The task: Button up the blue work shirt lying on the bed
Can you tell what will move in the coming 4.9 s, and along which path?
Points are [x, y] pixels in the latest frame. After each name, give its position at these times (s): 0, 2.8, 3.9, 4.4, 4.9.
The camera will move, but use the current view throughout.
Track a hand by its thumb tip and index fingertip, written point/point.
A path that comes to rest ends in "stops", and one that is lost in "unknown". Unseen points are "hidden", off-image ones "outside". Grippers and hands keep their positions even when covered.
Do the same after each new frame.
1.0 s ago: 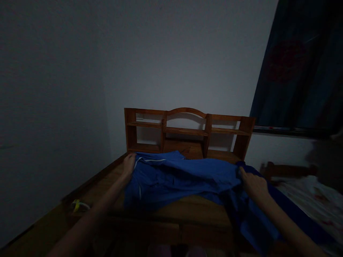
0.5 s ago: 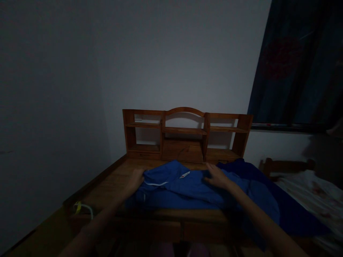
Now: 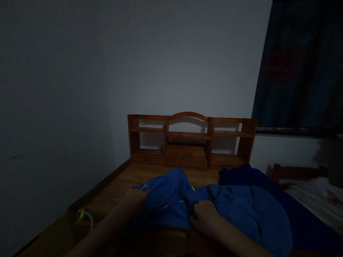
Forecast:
blue work shirt with neon stripes: [201, 200] hidden [189, 202] [189, 207] [191, 204]

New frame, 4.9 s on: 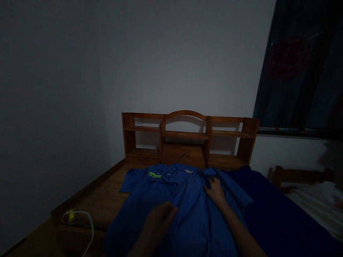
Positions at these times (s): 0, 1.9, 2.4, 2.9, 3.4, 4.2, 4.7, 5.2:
blue work shirt with neon stripes: [185, 209] [182, 215] [183, 213] [184, 212] [184, 205] [184, 203] [182, 197] [184, 199]
right hand: [206, 187]/[207, 181] [190, 181]/[192, 177] [191, 181]/[193, 177] [193, 181]/[189, 178] [192, 183]/[188, 181] [189, 178]/[187, 170] [188, 176]/[185, 176] [190, 178]/[185, 176]

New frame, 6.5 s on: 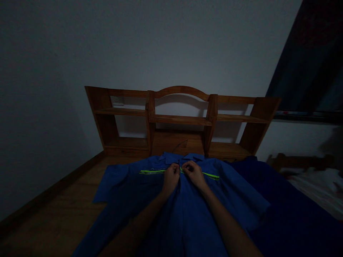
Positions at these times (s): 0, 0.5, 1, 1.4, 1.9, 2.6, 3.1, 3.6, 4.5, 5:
left hand: [179, 167]/[181, 167] [180, 168]/[179, 167] [179, 170]/[178, 167] [178, 170]/[175, 165] [180, 170]/[176, 165] [183, 173]/[181, 166] [181, 173]/[182, 166] [180, 171]/[180, 166] stops

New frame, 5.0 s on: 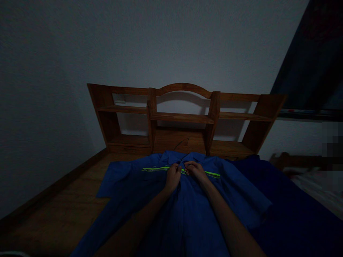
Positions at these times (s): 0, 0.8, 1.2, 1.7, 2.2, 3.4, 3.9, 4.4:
left hand: [180, 167]/[181, 168] [180, 167]/[181, 169] [181, 167]/[182, 169] [180, 169]/[182, 169] [180, 169]/[182, 169] [180, 169]/[182, 168] [179, 165]/[181, 167] [150, 175]/[146, 165]
right hand: [186, 166]/[185, 165] [187, 166]/[185, 165] [187, 166]/[185, 166] [187, 166]/[185, 165] [187, 166]/[186, 166] [187, 166]/[185, 166] [187, 165]/[186, 165] [233, 182]/[240, 177]

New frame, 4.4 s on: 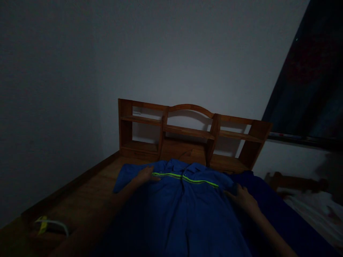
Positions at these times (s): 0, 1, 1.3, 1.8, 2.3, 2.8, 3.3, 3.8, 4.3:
blue work shirt with neon stripes: [183, 210] [183, 194] [182, 196] [185, 199] [187, 201] stops
left hand: [159, 178]/[155, 169] [155, 164]/[158, 160] [181, 172]/[183, 174] [186, 176]/[191, 175] [193, 185]/[191, 170] [191, 186]/[188, 171] [187, 178]/[186, 168] [182, 181]/[183, 179] [184, 180]/[186, 178]
right hand: [229, 191]/[235, 187] [221, 169]/[225, 163] [193, 175]/[191, 175] [192, 180]/[188, 181] [197, 177]/[193, 177] [196, 180]/[191, 181] [196, 179]/[191, 175] [191, 180]/[188, 177] [190, 179]/[188, 177]

